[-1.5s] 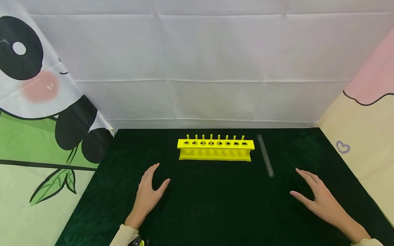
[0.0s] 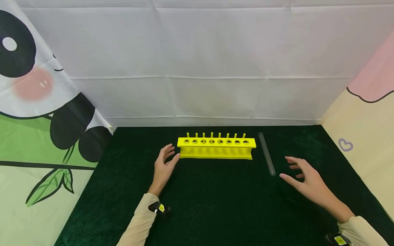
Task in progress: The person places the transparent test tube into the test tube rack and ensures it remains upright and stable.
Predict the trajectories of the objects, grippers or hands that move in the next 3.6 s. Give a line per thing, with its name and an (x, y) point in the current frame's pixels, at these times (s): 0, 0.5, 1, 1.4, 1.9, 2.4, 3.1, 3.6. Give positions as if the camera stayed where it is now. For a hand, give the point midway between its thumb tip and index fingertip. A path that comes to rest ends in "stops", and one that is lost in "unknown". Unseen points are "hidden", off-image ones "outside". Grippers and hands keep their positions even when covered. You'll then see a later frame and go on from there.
left hand: (170, 148) (175, 143) stops
right hand: (278, 165) (274, 160) (272, 155) (270, 153) (265, 148) (262, 147) (258, 147) (257, 147)

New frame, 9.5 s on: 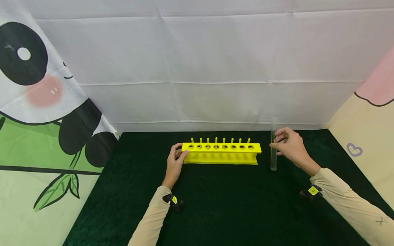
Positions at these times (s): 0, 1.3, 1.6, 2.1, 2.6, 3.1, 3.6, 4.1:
transparent test tube: hidden (276, 140) (276, 138) (275, 137) (274, 135) (273, 134) (272, 133) (269, 132)

